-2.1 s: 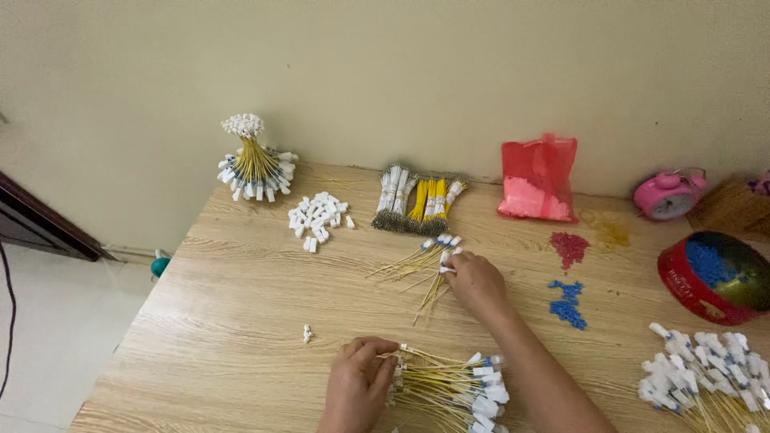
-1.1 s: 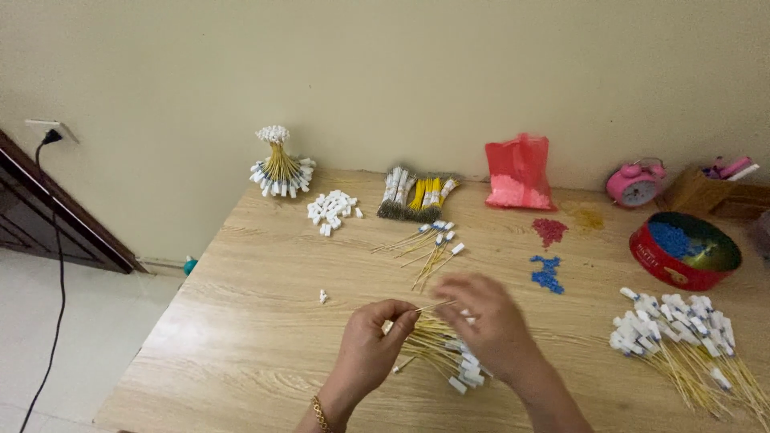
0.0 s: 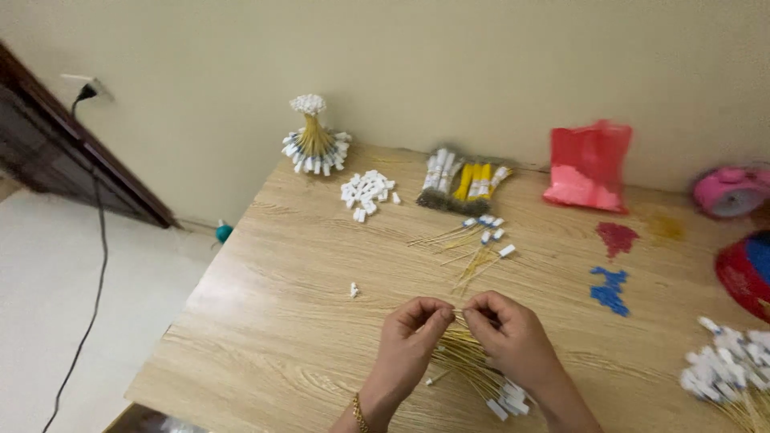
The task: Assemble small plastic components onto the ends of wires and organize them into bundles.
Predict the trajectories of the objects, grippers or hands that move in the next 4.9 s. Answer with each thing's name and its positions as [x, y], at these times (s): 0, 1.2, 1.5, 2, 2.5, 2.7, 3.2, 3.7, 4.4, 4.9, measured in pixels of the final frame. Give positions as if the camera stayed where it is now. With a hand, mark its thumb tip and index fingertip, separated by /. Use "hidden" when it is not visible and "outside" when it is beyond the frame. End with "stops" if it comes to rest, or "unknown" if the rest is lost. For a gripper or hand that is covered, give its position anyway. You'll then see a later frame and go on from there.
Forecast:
yellow wire with white and blue plug: [486, 318] [500, 327] [507, 324] [498, 329] [496, 331] [495, 332] [497, 330] [496, 336] stops
tiny white connector housing: hidden [367, 285] [379, 288] [460, 325] [459, 323] [457, 322] [458, 318] [461, 325] stops
left hand: [447, 312]/[451, 311] [371, 288]/[367, 279] [382, 290]/[378, 285] [454, 326]/[460, 316] [456, 324]/[462, 324] [454, 321]/[462, 326] [448, 319]/[456, 315] [449, 322]/[459, 318] stops
right hand: [469, 316]/[468, 313] [479, 320]/[477, 322] [483, 320]/[482, 321] [480, 325]/[478, 331] [478, 326]/[478, 331] [474, 329]/[476, 329] [479, 325]/[478, 335] [479, 331]/[480, 337] stops

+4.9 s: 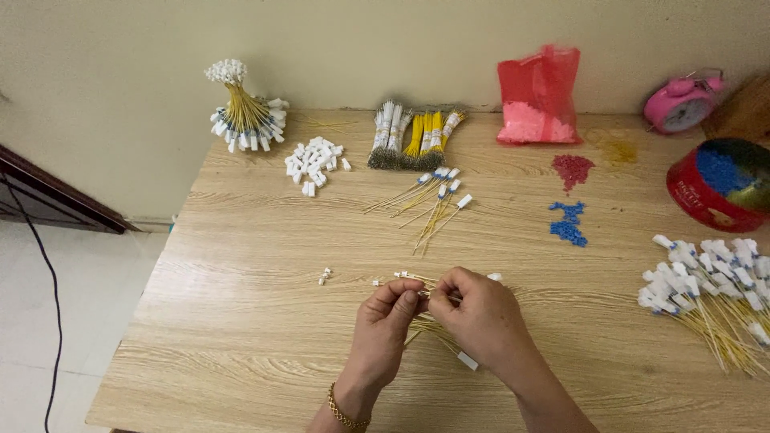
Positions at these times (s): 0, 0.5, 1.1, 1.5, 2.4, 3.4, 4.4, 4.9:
yellow wire with white and blue plug: [455, 300] [457, 298] [446, 287] [445, 288] [443, 285] [448, 289] hidden hidden
yellow wire with white and blue plug: [446, 220] [446, 220] [446, 220] [446, 220] [446, 220] [446, 220] [469, 280] [454, 290]
tiny white connector housing: [422, 293] [426, 293] [414, 283] [411, 285] [411, 280] [417, 285] hidden hidden
left hand: [413, 293]/[422, 288] [416, 293]/[425, 288] [405, 287]/[412, 281] [401, 289]/[409, 282] [402, 282]/[408, 275] [409, 288]/[415, 281] [452, 286]/[448, 281] [421, 296]/[418, 297]
right hand: [435, 297]/[445, 298] [435, 294]/[437, 303] [421, 285]/[420, 293] [423, 290]/[424, 297] [429, 292]/[429, 284] [426, 292]/[432, 285] [497, 280]/[486, 272] [430, 300]/[429, 285]

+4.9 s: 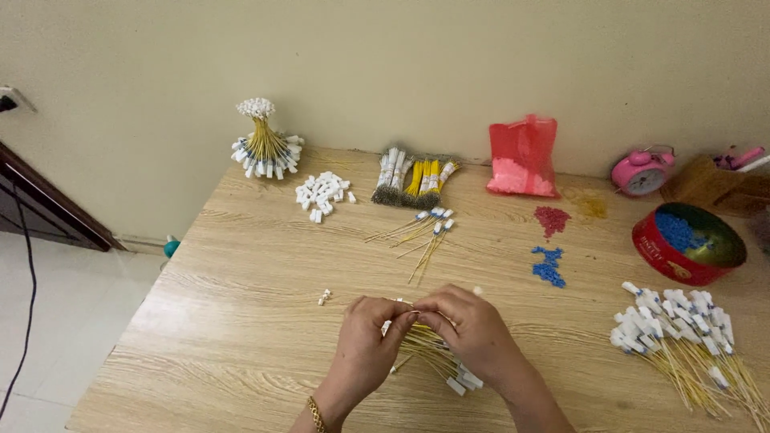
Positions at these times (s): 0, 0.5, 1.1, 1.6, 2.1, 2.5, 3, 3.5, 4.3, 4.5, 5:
left hand: [413, 316]/[410, 317] [412, 315]/[414, 314] [411, 313]/[415, 309] [406, 310]/[413, 311] [408, 314]/[415, 313] [408, 315]/[415, 312] [403, 311]/[415, 313] [401, 311]/[411, 316] [400, 315]/[408, 320] [396, 308]/[402, 309] [335, 294]/[324, 294]

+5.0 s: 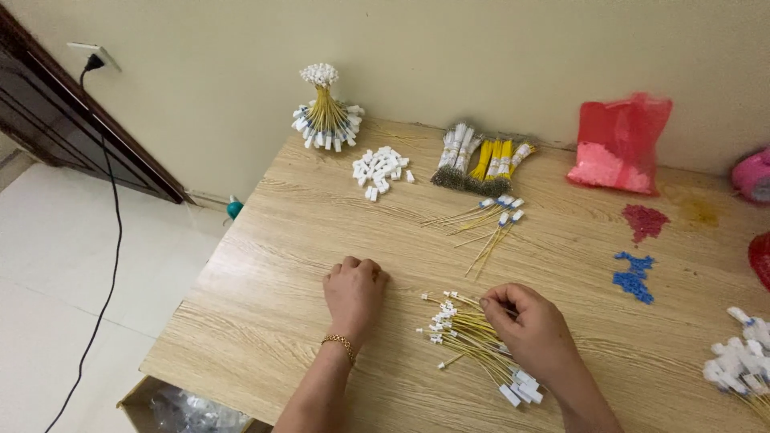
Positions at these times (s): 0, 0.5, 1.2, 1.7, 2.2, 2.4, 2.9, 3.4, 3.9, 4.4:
yellow wire with white and blue plug: [510, 310] [508, 315] [509, 326] [510, 328] [508, 323] [504, 321] [492, 318] [488, 310] hidden hidden
yellow wire with white and blue plug: hidden hidden hidden hidden hidden [489, 242] [489, 242] [487, 234] [519, 268] [501, 306]
tiny white connector housing: [378, 271] [467, 304] [470, 315] [476, 319] [477, 314] [473, 313] [461, 309] [450, 294] hidden hidden
left hand: [385, 275]/[374, 274] [460, 311]/[464, 302] [460, 315]/[467, 307] [464, 317]/[470, 310] [467, 315]/[471, 308] [466, 313]/[470, 308] [452, 313]/[458, 308] [442, 314]/[445, 301] [496, 282]/[488, 270] [472, 309]/[473, 313]
right hand: [484, 305]/[488, 306] [490, 315]/[491, 315] [487, 323]/[489, 326] [487, 327]/[495, 328] [486, 317]/[489, 320] [479, 313]/[479, 317] [471, 309]/[479, 316] [497, 225]/[489, 221] [531, 282]/[514, 259] [495, 317]/[493, 290]

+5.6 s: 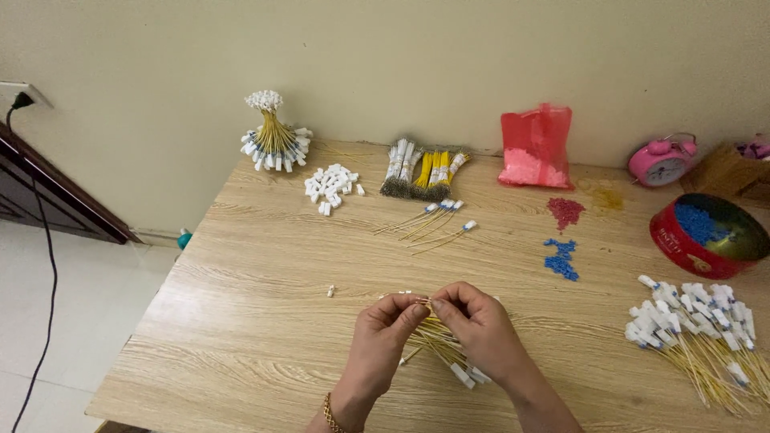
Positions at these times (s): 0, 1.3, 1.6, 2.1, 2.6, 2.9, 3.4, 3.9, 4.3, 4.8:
yellow wire with white and blue plug: [446, 239] [446, 239] [446, 239] [446, 239] [446, 239] [446, 239] [443, 235] [444, 253] [463, 291] [453, 309]
tiny white connector housing: [331, 292] [327, 289] [370, 284] [421, 309] [424, 314] [424, 316] [406, 290] hidden hidden hidden
left hand: [421, 308]/[426, 306] [332, 287]/[326, 286] [368, 292]/[370, 290] [415, 314]/[419, 304] [420, 318]/[424, 309] [420, 319]/[425, 313] [393, 314]/[400, 294] [429, 279]/[420, 251] [421, 299]/[419, 300] [419, 309]/[416, 306]
right hand: [436, 306]/[433, 307] [435, 311]/[434, 310] [439, 308]/[439, 313] [444, 317]/[446, 320] [440, 319]/[445, 319] [432, 320]/[438, 322] [466, 233]/[462, 222] [467, 257]/[463, 244] [492, 301]/[491, 283] [428, 316]/[429, 305]

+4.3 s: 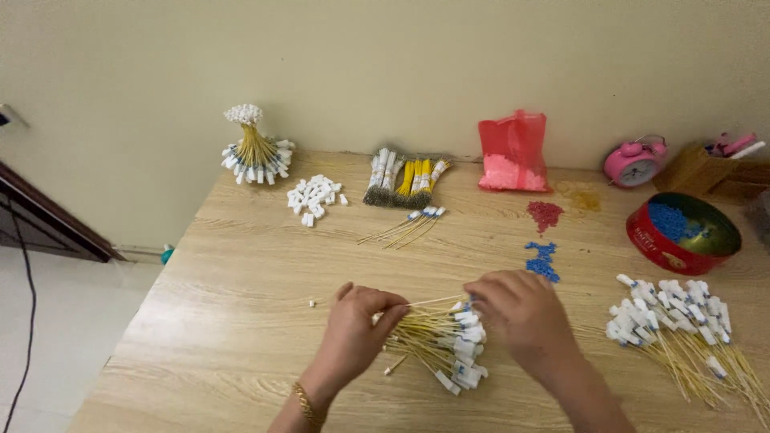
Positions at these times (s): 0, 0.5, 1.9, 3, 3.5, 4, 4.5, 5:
yellow wire with white and blue plug: [443, 300] [435, 317] [441, 323] [447, 331] [437, 338] [438, 337] [434, 334] [428, 326]
tiny white connector housing: [312, 303] [312, 303] [331, 303] [412, 333] [406, 332] [408, 334] [405, 327] [390, 314]
left hand: [405, 309]/[403, 310] [403, 319]/[400, 316] [331, 306]/[329, 302] [404, 334]/[413, 327] [391, 334]/[397, 327] [400, 335]/[407, 330] [398, 331]/[404, 327] [386, 336]/[386, 321]
right hand: [474, 308]/[472, 290] [412, 326]/[413, 315] [418, 323]/[420, 326] [427, 336]/[432, 336] [424, 339]/[433, 335] [412, 337]/[417, 341] [412, 330]/[420, 336] [443, 223]/[440, 203]

